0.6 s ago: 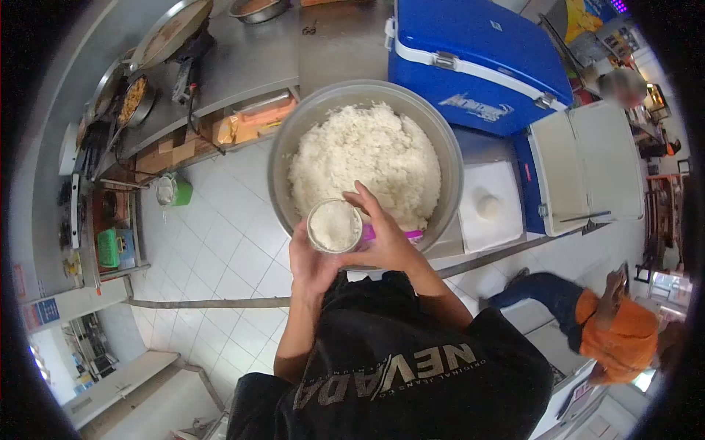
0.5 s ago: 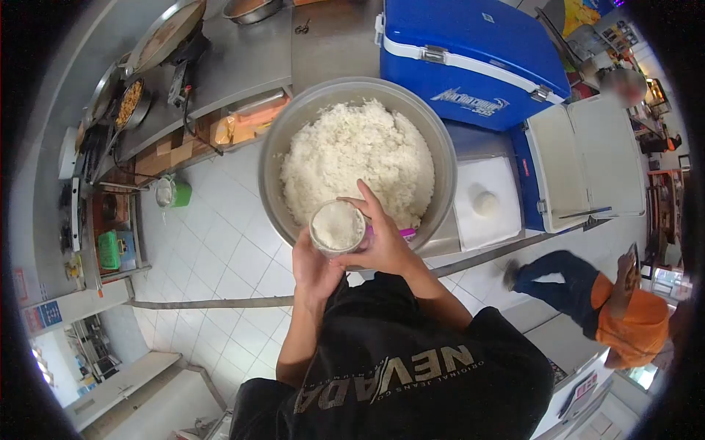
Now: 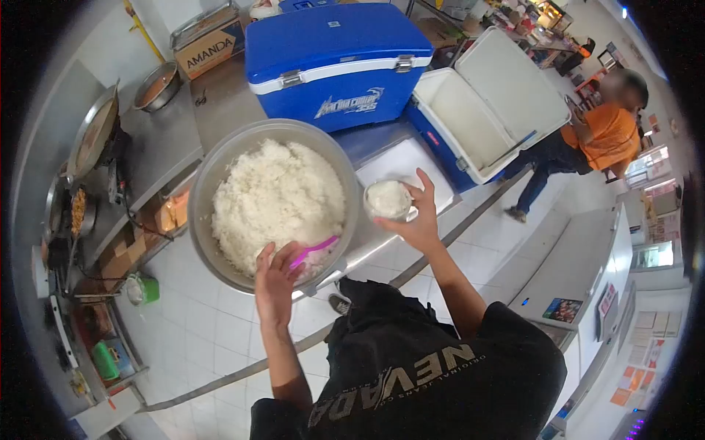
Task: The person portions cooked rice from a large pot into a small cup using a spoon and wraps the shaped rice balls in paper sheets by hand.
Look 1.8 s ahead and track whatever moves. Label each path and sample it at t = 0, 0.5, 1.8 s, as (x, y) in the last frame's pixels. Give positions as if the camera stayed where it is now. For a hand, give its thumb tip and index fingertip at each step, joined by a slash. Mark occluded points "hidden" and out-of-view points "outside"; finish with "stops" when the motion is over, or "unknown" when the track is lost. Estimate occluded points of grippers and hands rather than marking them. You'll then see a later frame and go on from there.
small round rice cup: (387, 200) (353, 137) (356, 132)
left hand: (265, 260)/(280, 244) (396, 231)/(400, 233) (409, 207)/(407, 203)
right hand: (378, 220)/(417, 170) (353, 152)/(365, 124) (433, 181)/(430, 178)

